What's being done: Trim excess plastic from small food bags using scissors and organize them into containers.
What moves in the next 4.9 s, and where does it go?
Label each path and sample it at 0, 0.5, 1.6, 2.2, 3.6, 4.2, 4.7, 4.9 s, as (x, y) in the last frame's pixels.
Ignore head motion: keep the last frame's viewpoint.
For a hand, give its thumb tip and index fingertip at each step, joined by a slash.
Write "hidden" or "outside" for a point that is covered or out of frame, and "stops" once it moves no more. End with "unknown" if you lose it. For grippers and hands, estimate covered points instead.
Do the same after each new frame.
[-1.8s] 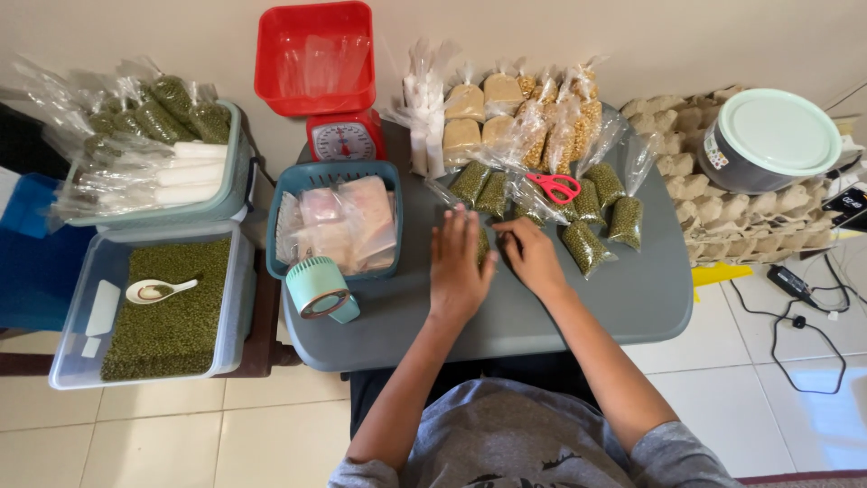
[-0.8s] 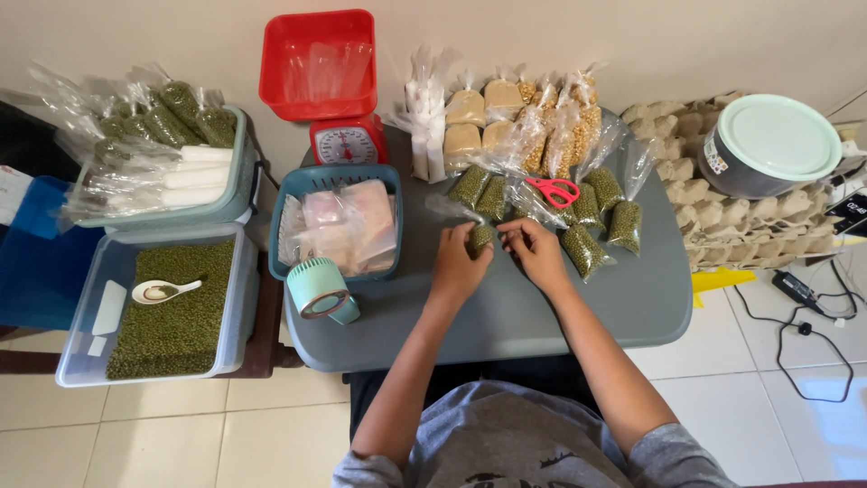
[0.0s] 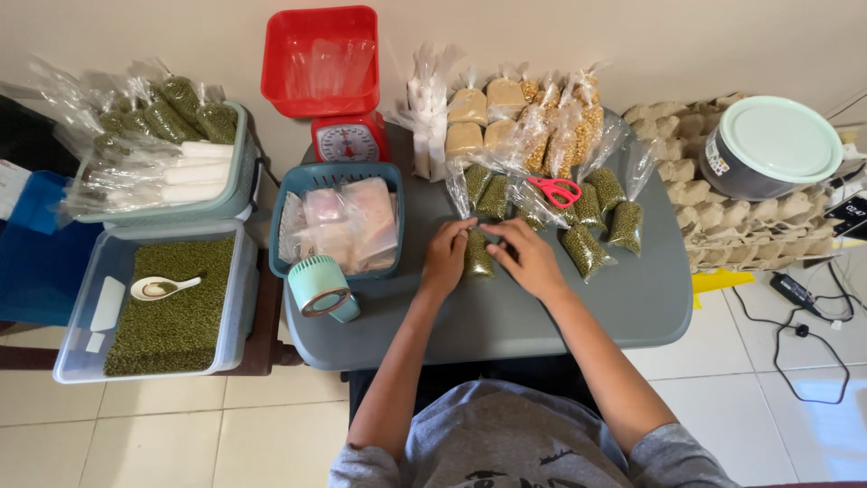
red-handled scissors: (551, 188) (551, 188) (551, 188) hidden (532, 220) (518, 221) (524, 225) (516, 223)
left hand: (463, 231)/(477, 219) (466, 229)/(479, 218) (476, 233)/(490, 239) (481, 235)/(492, 231) (466, 226)/(476, 204) (470, 228)/(482, 207) (466, 226)/(478, 200) (452, 216)/(461, 198)
right hand: (488, 247)/(484, 228) (480, 255)/(476, 237) (474, 191)/(475, 201) (527, 185)/(520, 182) (542, 232)/(544, 217) (527, 228)/(529, 221) (532, 233)/(532, 229) (531, 233)/(527, 228)

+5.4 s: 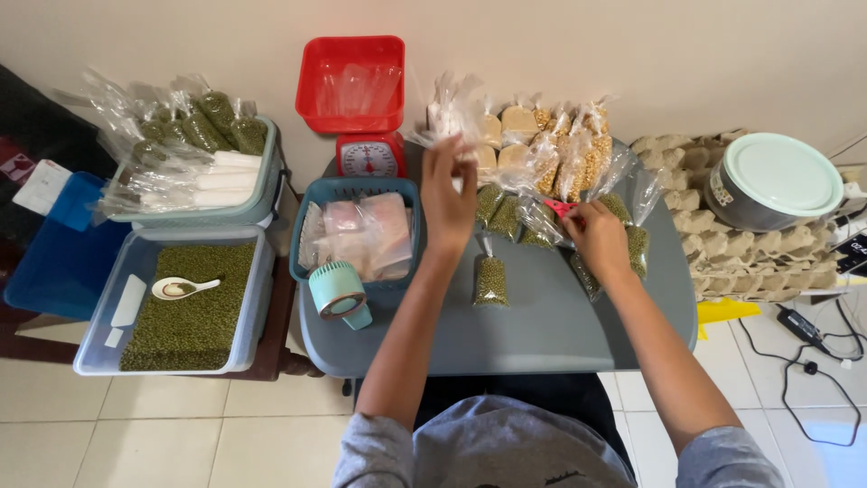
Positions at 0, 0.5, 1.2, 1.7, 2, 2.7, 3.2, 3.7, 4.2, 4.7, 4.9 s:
small bag of green mung beans: (490, 281) (490, 281) (490, 281) (492, 279) (493, 279) (495, 278) (456, 250) (190, 88) (200, 96) (219, 111) (222, 115)
clear plastic offcut: (458, 129) (366, 36) (366, 65) stops
left hand: (472, 162)/(466, 140) (387, 72)/(374, 47) (527, 194)/(530, 149) (515, 284)/(505, 253) (515, 290)/(512, 256) (508, 288)/(488, 267) (480, 272)/(457, 229) (221, 92)/(184, 79) (209, 93)/(180, 87) (230, 120)/(210, 113) (228, 124)/(214, 113)
right hand: (562, 222)/(570, 219) (518, 260)/(512, 252) (527, 258)/(522, 252) (526, 255)/(520, 249) (523, 256)/(517, 251) stops

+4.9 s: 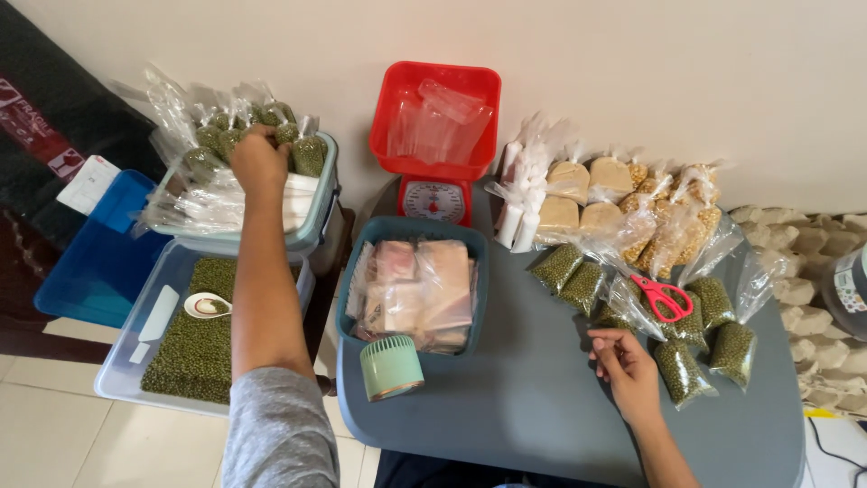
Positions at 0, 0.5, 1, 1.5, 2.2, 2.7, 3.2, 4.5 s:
small bag of green mung beans: (557, 267) (557, 267) (557, 267) (570, 258) (566, 258) (555, 333) (556, 339) (570, 337)
left hand: (287, 146)/(274, 133) (272, 98)/(272, 92) (627, 81)/(631, 65) (587, 264)/(569, 252) (599, 279)/(565, 252) (591, 357)/(558, 319) (590, 359)/(559, 314) (588, 336)/(571, 307)
right hand: (599, 342)/(590, 336) (598, 344)/(589, 337) (600, 348)/(592, 343) (609, 335)/(603, 328) (598, 342)/(596, 320) (602, 342)/(598, 325) (605, 346)/(600, 332) (575, 368)/(591, 330)

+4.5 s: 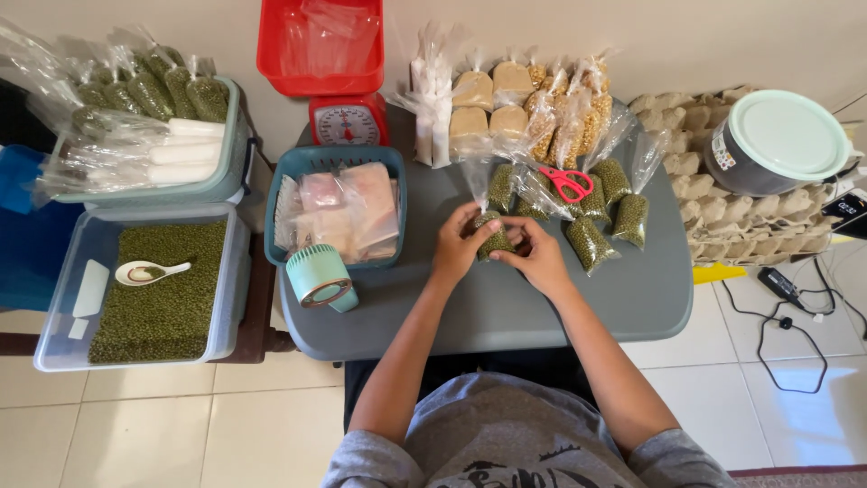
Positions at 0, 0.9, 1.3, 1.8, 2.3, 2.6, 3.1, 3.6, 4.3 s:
small bag of green mung beans: (492, 236) (495, 232) (484, 238) (483, 240) (488, 241) (490, 242) (484, 245) (485, 251) (485, 255)
left hand: (498, 224)/(483, 203) (484, 218)/(469, 208) (480, 224)/(459, 197) (505, 241)/(494, 206) (510, 246)/(498, 209) (488, 228)/(483, 204) (485, 220)/(489, 212) (484, 230)/(484, 201) (476, 222)/(482, 203)
right hand: (492, 255)/(503, 220) (496, 251)/(504, 223) (488, 252)/(494, 227) (510, 233)/(506, 223) (510, 232)/(506, 222) (509, 231)/(505, 222) (510, 232)/(507, 232) (572, 184)/(579, 174) (572, 185)/(577, 172)

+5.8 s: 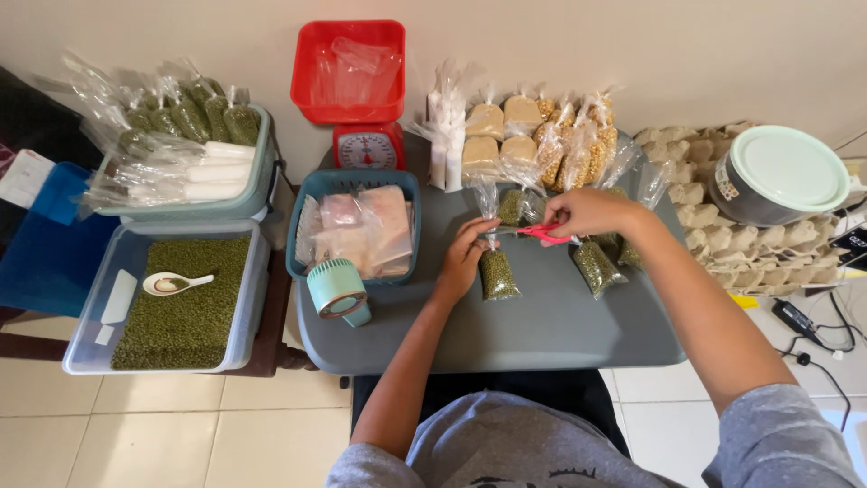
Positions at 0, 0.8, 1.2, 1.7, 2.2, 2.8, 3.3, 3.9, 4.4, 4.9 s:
small bag of green mung beans: (497, 275) (498, 274) (498, 272) (497, 266) (497, 266) (497, 266) (497, 266) (499, 261) (502, 258) (486, 248)
red-handled scissors: (539, 232) (541, 226) (584, 202) (577, 205) (586, 208) stops
clear plastic offcut: hidden hidden (472, 204) (483, 194) (402, 10) (377, 37) (359, 57) (359, 57) (359, 57) hidden
left hand: (481, 240)/(496, 219) (481, 239)/(489, 213) (485, 233)/(487, 223) (490, 221)/(490, 216) (404, 52)/(410, 38) (363, 53)/(346, 18) (567, 225)/(560, 193) (523, 275)/(509, 235) (529, 265)/(504, 231) (493, 256)/(478, 242)
right hand: (548, 239)/(544, 228) (554, 228)/(551, 224) (596, 214)/(599, 206) (589, 213)/(592, 205) (522, 263)/(515, 255) (528, 258)/(521, 253) (541, 269)/(540, 266) (536, 257)/(528, 249) stops

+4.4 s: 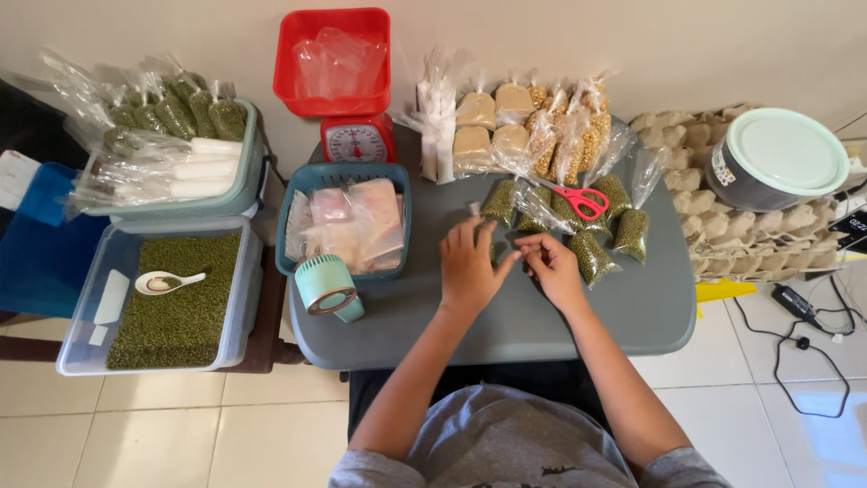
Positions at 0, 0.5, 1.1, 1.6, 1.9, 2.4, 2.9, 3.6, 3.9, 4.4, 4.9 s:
small bag of green mung beans: (489, 251) (474, 241) hidden hidden hidden (475, 255) (474, 233) (468, 228) (471, 226) (486, 241) (273, 91)
left hand: (518, 257)/(492, 223) (482, 248)/(467, 234) (494, 253)/(477, 216) (505, 251)/(467, 221) (510, 254)/(474, 221) (488, 253)/(468, 235) (492, 234)/(480, 216) (482, 220)/(475, 206) (489, 233)/(471, 204) (498, 260)/(491, 225) (308, 110)/(285, 81)

